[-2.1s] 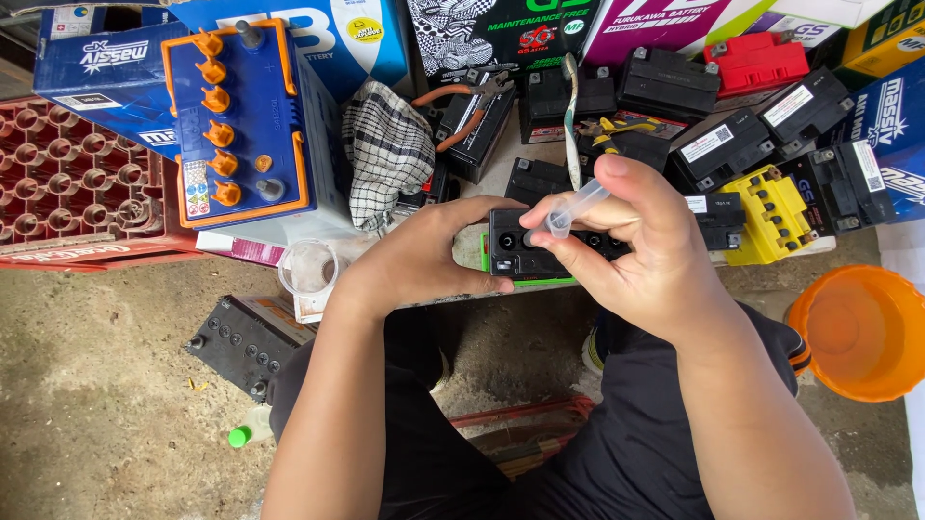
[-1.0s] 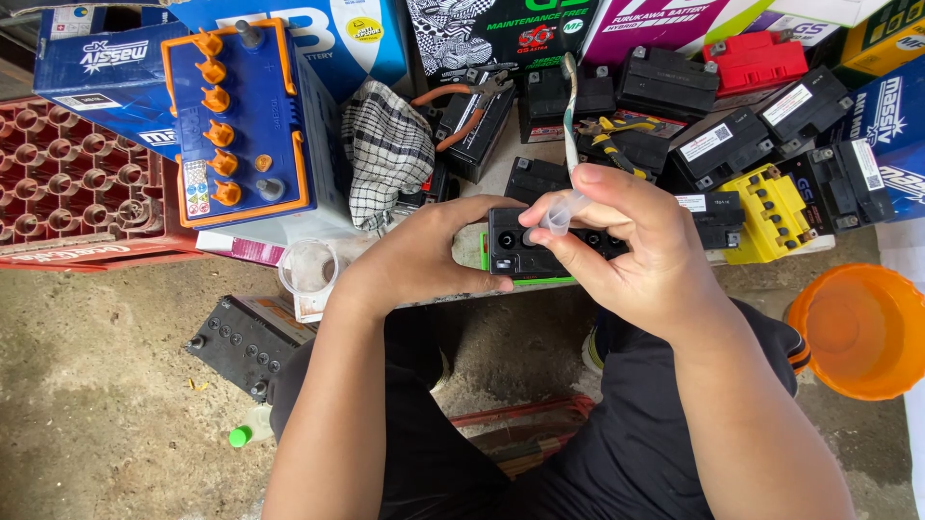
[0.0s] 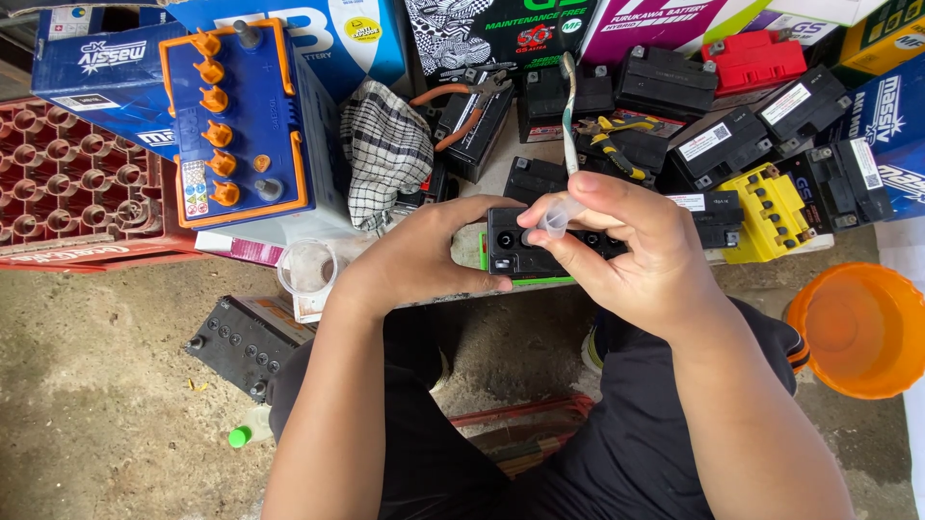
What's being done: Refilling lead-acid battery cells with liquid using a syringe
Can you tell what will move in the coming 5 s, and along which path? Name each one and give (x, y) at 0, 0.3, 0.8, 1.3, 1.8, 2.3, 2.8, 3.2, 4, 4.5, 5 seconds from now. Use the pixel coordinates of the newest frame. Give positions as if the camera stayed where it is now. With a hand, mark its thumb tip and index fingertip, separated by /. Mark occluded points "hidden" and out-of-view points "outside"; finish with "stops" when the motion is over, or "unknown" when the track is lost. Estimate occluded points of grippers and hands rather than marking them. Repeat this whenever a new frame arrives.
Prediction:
clear plastic syringe: (554, 220) (553, 220) (551, 222) (548, 223) (549, 222) (549, 223) (550, 223) (548, 225) (548, 230) (546, 233) (545, 237)
right hand: (549, 244)/(571, 183) (548, 243)/(570, 182) (548, 245)/(566, 189) (545, 243)/(556, 189) (548, 243)/(559, 191) (550, 242)/(558, 194) (550, 240)/(560, 195) (542, 236)/(547, 199) (545, 241)/(552, 209) (542, 239)/(547, 214) (540, 241)/(541, 221)

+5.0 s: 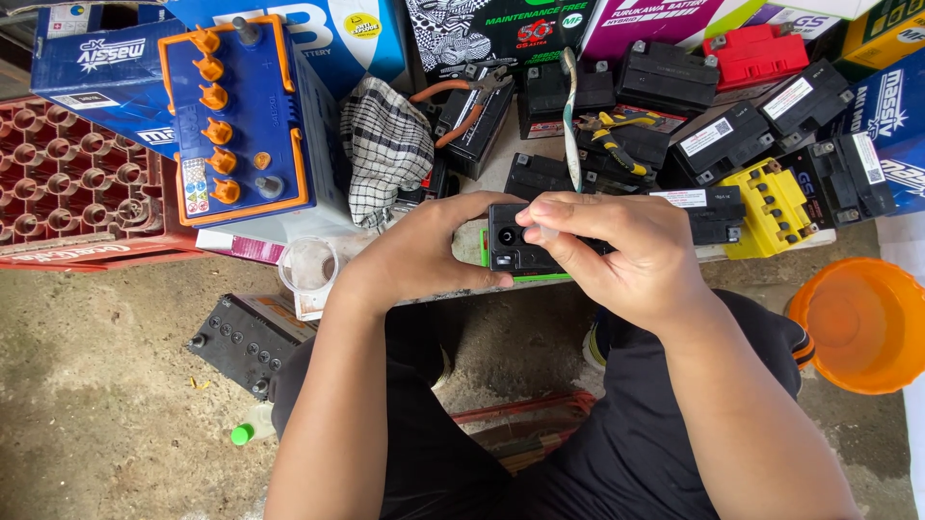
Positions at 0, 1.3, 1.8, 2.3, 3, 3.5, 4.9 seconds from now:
clear plastic syringe: (545, 230) (637, 147) (611, 171) (607, 169) (605, 163) (600, 161) (544, 237)
small black battery with six open cells: (555, 241) (563, 243) (565, 270) (561, 272) (560, 272) (561, 266) (545, 251)
left hand: (510, 288)/(528, 213) (529, 291)/(523, 217) (523, 309)/(525, 236) (523, 311)/(516, 244) (529, 319)/(520, 243) (520, 306)/(521, 233) (499, 268)/(509, 191)
right hand: (540, 234)/(541, 213) (654, 130)/(685, 98) (629, 153)/(641, 120) (626, 151)/(640, 116) (626, 142)/(636, 108) (620, 138)/(629, 106) (533, 245)/(526, 218)

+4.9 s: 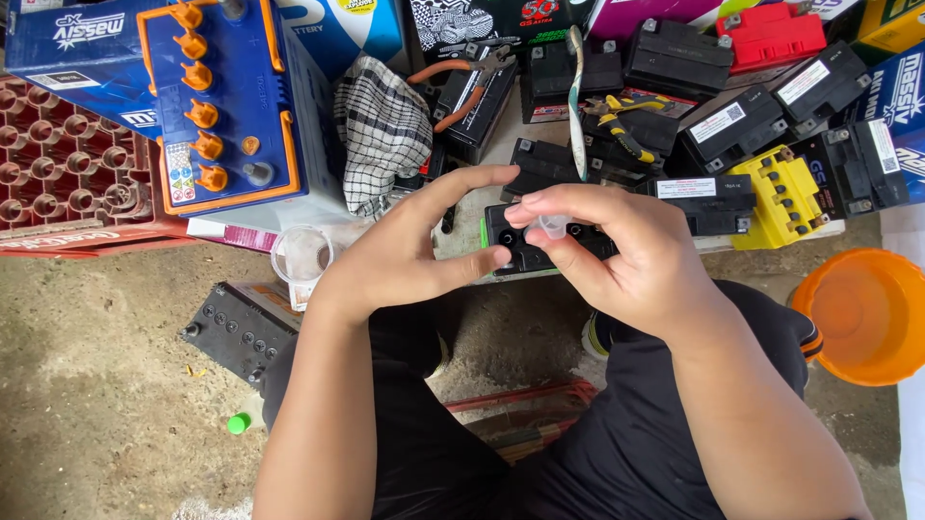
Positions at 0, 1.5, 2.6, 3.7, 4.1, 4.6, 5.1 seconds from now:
clear plastic syringe: (552, 224) (550, 211) (564, 212) (579, 189) (557, 200) (536, 213) (534, 209)
left hand: (504, 256)/(515, 175) (544, 233)/(559, 208) (499, 224)/(531, 171) (493, 222)/(525, 176) (492, 214)/(520, 159) stops
right hand: (541, 232)/(534, 203) (538, 214)/(535, 187) (544, 242)/(530, 215) (568, 209)/(558, 185) (539, 217)/(528, 198) (522, 229)/(503, 216) (532, 232)/(583, 96)

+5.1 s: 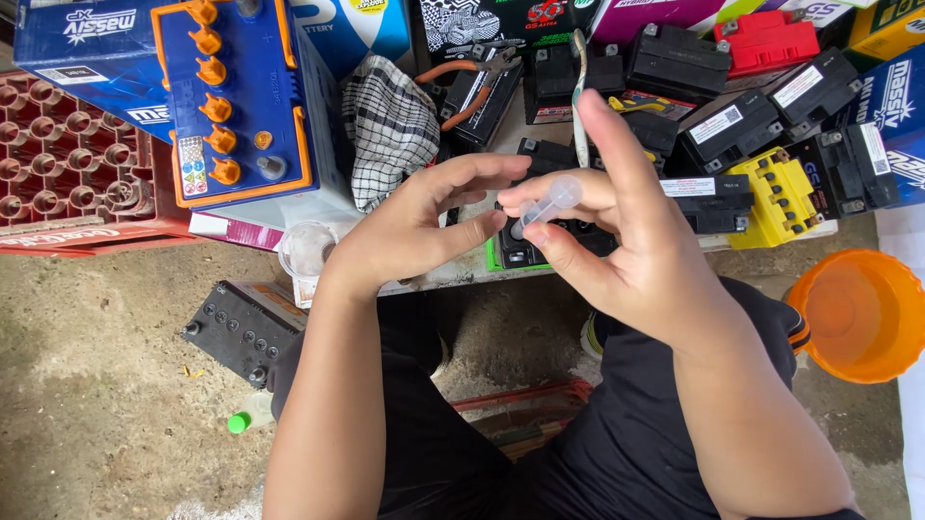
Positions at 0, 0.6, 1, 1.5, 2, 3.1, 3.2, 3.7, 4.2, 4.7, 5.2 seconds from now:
clear plastic syringe: (543, 211) (539, 225) (533, 218) (537, 217) (534, 220) (531, 228) (531, 228) (593, 203) (745, 301) (912, 387) outside
left hand: (497, 219)/(527, 167) (493, 221)/(526, 170) (499, 222)/(528, 171) (500, 222)/(528, 170) (501, 222)/(530, 170) (502, 222)/(529, 171) (504, 222)/(531, 173) (504, 221)/(528, 169) (741, 353)/(755, 311) (920, 399)/outside outside
right hand: (540, 234)/(592, 102) (530, 247)/(565, 175) (531, 242)/(548, 187) (538, 239)/(555, 181) (529, 240)/(540, 195) (527, 236)/(526, 212) (528, 239)/(525, 209) (570, 222)/(609, 145) (754, 294)/(804, 249) (883, 379)/outside outside

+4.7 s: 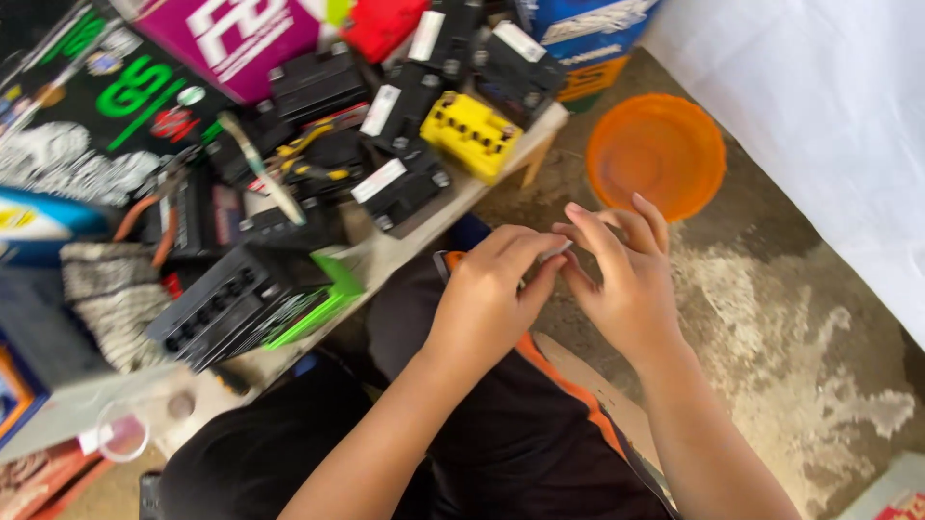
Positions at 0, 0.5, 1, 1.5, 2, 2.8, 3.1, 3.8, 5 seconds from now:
clear plastic syringe: (556, 250) (660, 186) (649, 197) (640, 193) (631, 198) (627, 200) (628, 199) (623, 205) (612, 214)
left hand: (557, 260)/(564, 240) (651, 208)/(650, 195) (643, 216)/(643, 206) (627, 205)/(631, 199) (626, 206)/(630, 200) (626, 205)/(624, 200) (626, 205)/(627, 201) (622, 208)/(621, 204) (624, 216)/(621, 212)
right hand: (565, 247)/(569, 201) (669, 219)/(715, 179) (647, 192)/(618, 203) (639, 187)/(622, 204) (628, 192)/(616, 208) (625, 191)/(613, 210) (629, 188)/(617, 206) (624, 188)/(610, 193) (617, 196)/(601, 198)

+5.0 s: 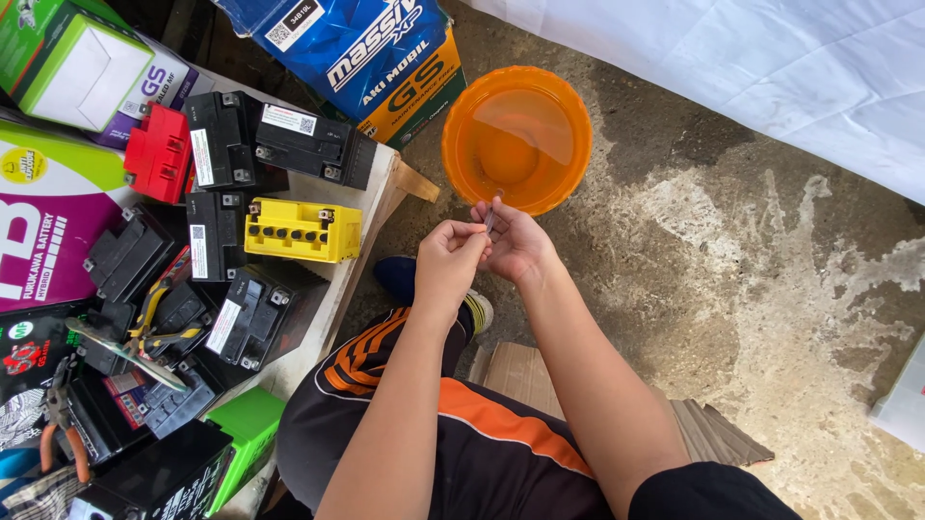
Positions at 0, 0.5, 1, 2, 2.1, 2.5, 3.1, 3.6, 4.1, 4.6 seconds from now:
clear plastic syringe: (487, 225) (501, 213) (432, 257) outside outside outside outside outside outside outside
left hand: (484, 236)/(484, 229) (476, 240)/(468, 232) (427, 286)/(437, 262) outside outside outside outside outside stops
right hand: (493, 196)/(480, 204) (496, 201)/(482, 213) (430, 300)/(424, 291) outside outside outside outside outside outside outside

